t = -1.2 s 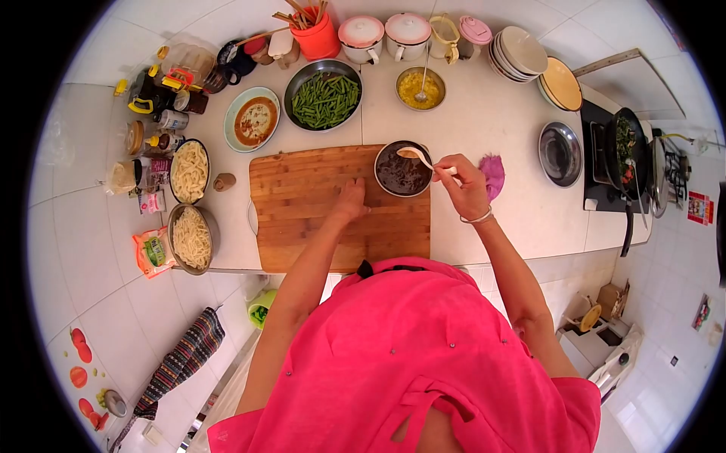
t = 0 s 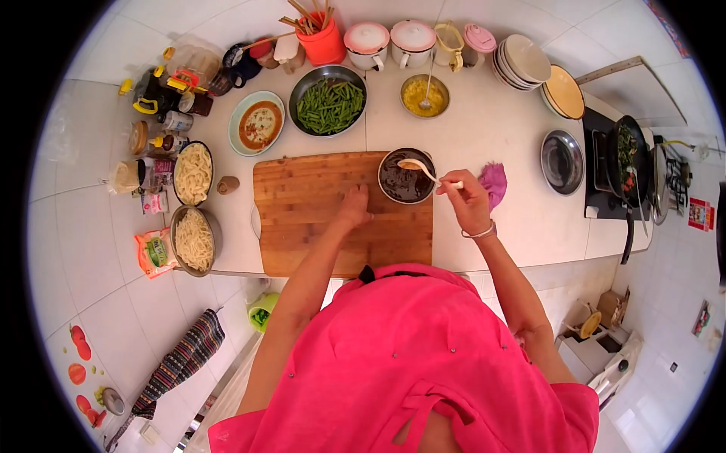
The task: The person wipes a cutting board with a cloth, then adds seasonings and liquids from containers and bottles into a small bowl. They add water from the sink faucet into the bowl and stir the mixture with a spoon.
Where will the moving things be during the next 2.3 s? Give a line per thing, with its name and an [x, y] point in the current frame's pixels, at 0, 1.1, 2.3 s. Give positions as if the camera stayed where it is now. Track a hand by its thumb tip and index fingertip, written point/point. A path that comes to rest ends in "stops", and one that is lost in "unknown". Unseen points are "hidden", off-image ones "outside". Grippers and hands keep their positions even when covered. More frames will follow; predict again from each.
bowl of dark sauce: [406, 176] [409, 166] [395, 115]
cream plastic spoon: [424, 170] [417, 194] [417, 194]
metal bowl of yellow paste: [424, 96] [424, 96] [449, 109]
left hand: [370, 218]/[364, 193] [386, 188]/[383, 162] [371, 144]/[364, 124]
right hand: [446, 186]/[444, 182] [457, 170]/[455, 163] [462, 130]/[458, 133]

